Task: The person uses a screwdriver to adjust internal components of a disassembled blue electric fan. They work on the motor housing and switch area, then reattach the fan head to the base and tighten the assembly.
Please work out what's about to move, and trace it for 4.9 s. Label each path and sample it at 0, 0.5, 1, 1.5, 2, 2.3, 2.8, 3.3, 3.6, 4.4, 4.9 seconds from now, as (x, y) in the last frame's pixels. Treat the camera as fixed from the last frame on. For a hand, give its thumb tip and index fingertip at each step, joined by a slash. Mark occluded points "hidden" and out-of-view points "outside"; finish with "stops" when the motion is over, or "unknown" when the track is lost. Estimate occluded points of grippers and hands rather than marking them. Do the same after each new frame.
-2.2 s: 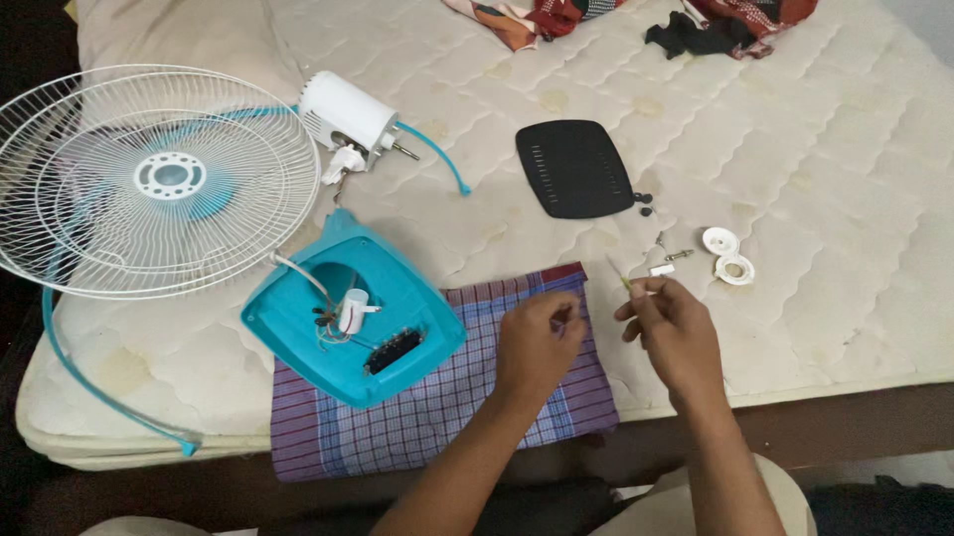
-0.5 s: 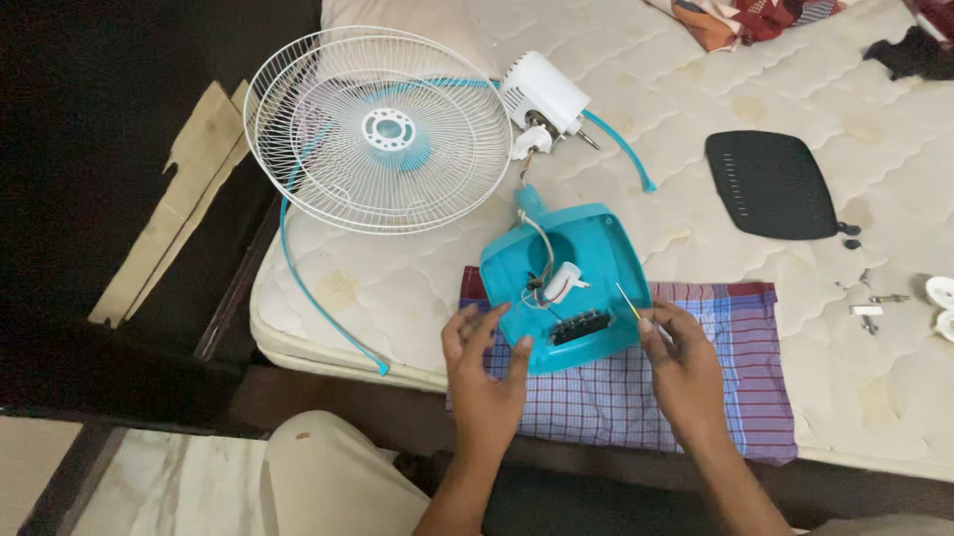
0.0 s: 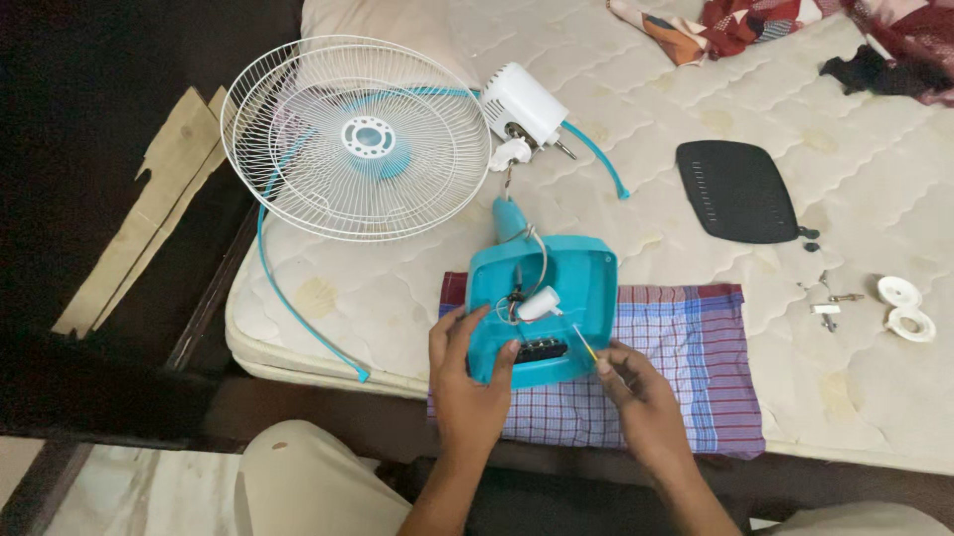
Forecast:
yellow-handled screwdriver: (598, 359) (592, 369) (566, 369) (570, 382) (567, 371) (567, 361) (583, 344) (582, 359) (551, 389) (556, 374) (573, 354)
blue fan base: (541, 310) (531, 330) (523, 322) (530, 326) (533, 327) (536, 322) (535, 315) (535, 319) (527, 339) (516, 357) (528, 348)
white fan motor housing: (525, 106) (525, 106) (525, 106) (525, 106) (525, 106) (525, 106) (525, 106) (512, 116) (507, 115) (517, 164) (516, 176)
left hand: (512, 345)/(485, 309) (504, 365)/(477, 337) (529, 344)/(528, 318) (543, 332)/(556, 240) (537, 327)/(564, 248) (535, 323)/(551, 235) (562, 197)/(538, 201) (518, 195)/(508, 153) (508, 184)/(509, 153) (532, 222)/(516, 201) (555, 283)/(548, 244)
right hand: (603, 365)/(594, 358) (595, 376)/(591, 368) (581, 369)/(560, 379) (582, 364)/(549, 371) (572, 359)/(545, 365) (573, 356)/(546, 362) (587, 347)/(558, 355) (579, 371)/(564, 371) (547, 401)/(543, 395) (548, 381)/(539, 372) (563, 360)/(549, 354)

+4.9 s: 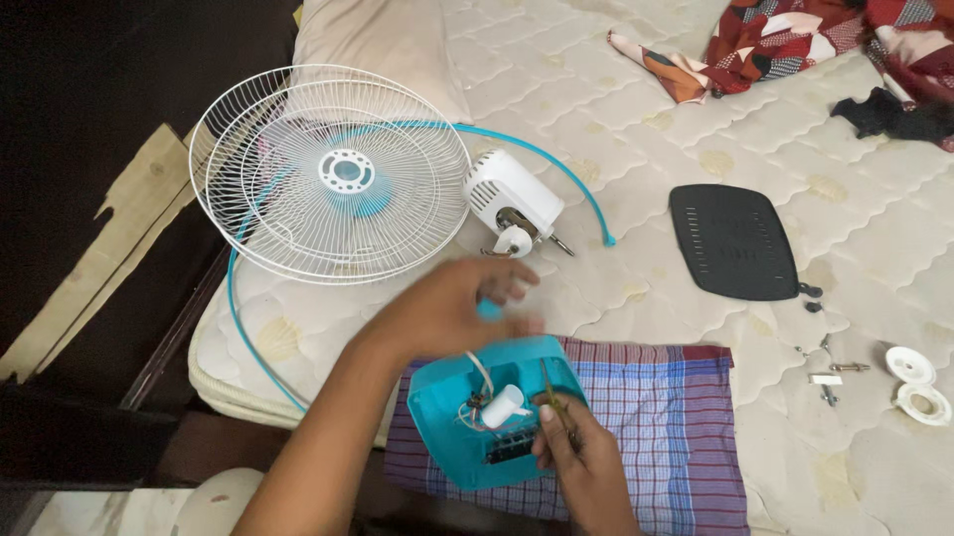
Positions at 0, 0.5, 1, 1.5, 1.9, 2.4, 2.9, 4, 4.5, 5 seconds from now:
yellow-handled screwdriver: (558, 406) (582, 384) (567, 433) (573, 431) (571, 440) (561, 431) stops
blue fan base: (496, 409) (520, 398) (523, 416) (531, 412) (527, 408) stops
left hand: (531, 337)/(531, 288) (515, 417)/(527, 319) (521, 418)/(571, 344) (577, 395)/(573, 339) (564, 331)/(560, 331) (562, 327)/(555, 328) stops
right hand: (545, 414)/(532, 403) (576, 396)/(567, 380) (570, 446)/(559, 431) (583, 436)/(560, 441) (585, 434)/(555, 446) (572, 429)/(548, 439) (572, 429)/(549, 436) (559, 431)/(552, 421) (556, 434)/(561, 413) (556, 434)/(560, 411)

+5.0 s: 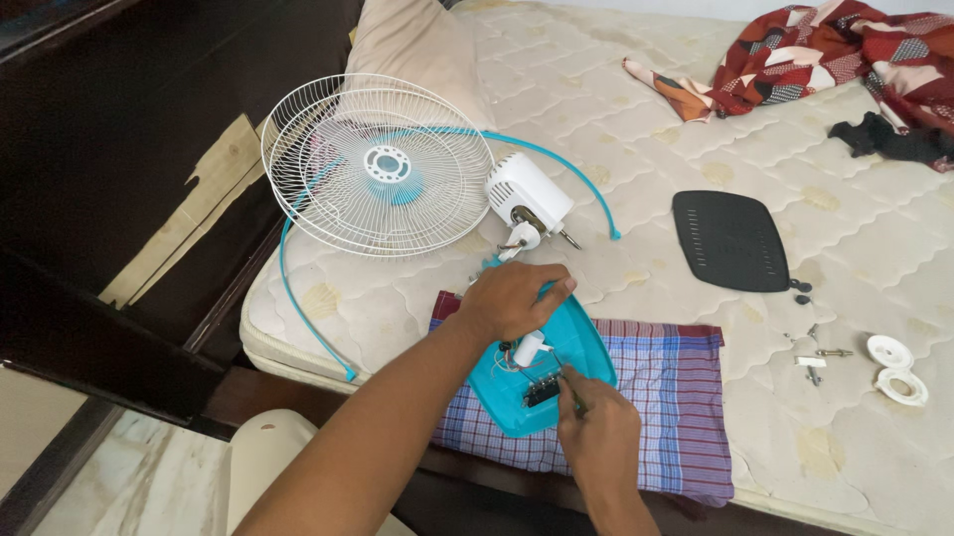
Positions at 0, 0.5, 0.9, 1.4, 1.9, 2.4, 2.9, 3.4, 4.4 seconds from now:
left hand: (569, 286)/(564, 290) (569, 285)/(563, 288) (573, 284)/(564, 286) (573, 283)/(564, 286) (572, 283)/(563, 285) (574, 285)/(564, 287) (574, 285)/(564, 286) (573, 285)/(563, 287) (579, 302)/(567, 290)

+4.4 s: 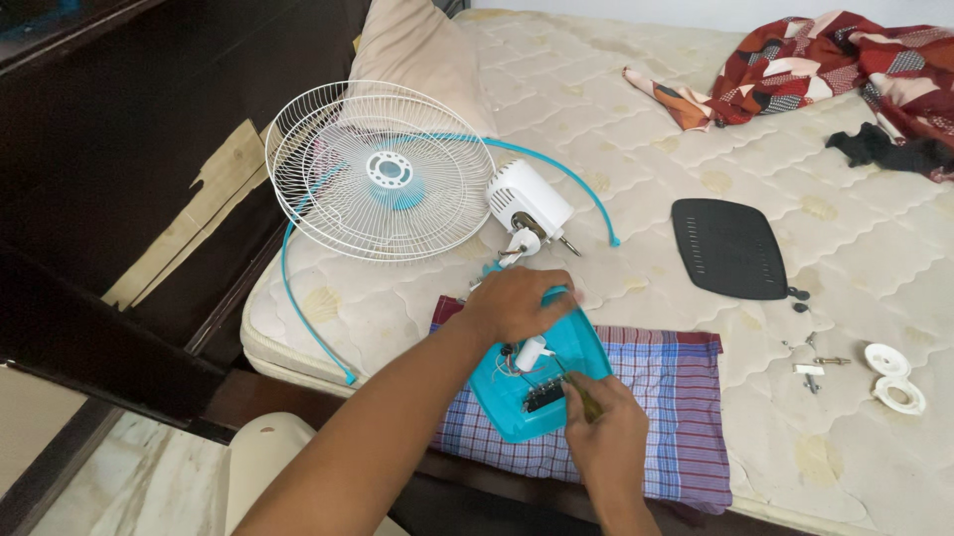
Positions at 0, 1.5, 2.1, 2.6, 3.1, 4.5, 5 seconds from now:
left hand: (578, 309)/(567, 296) (574, 289)/(570, 295) stops

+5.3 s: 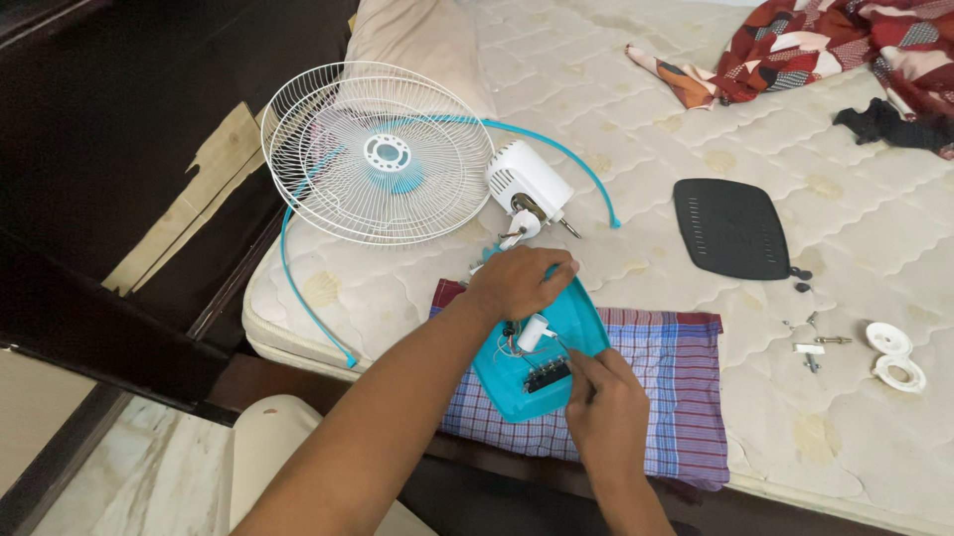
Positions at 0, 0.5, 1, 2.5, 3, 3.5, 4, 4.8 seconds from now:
right hand: (577, 365)/(574, 351) (570, 363)/(591, 344) (575, 358)/(583, 368) (574, 357)/(590, 354) (575, 374)/(571, 356) (571, 359)/(577, 363) stops

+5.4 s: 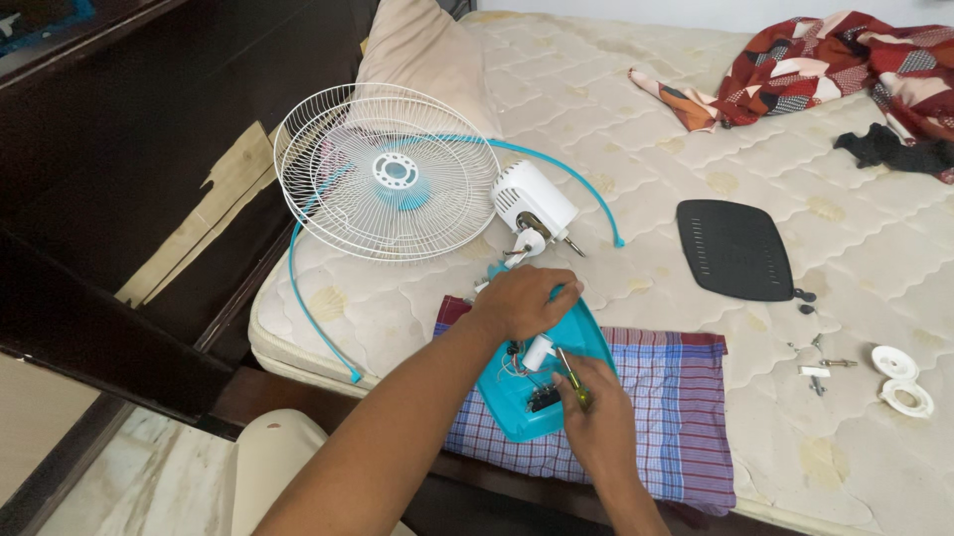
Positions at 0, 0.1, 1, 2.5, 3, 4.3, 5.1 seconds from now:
right hand: (556, 378)/(559, 353) (556, 377)/(559, 353) (551, 378)/(555, 358) (569, 382)/(561, 373) (570, 379)/(567, 380) (577, 370)/(582, 371) (555, 358)/(564, 350)

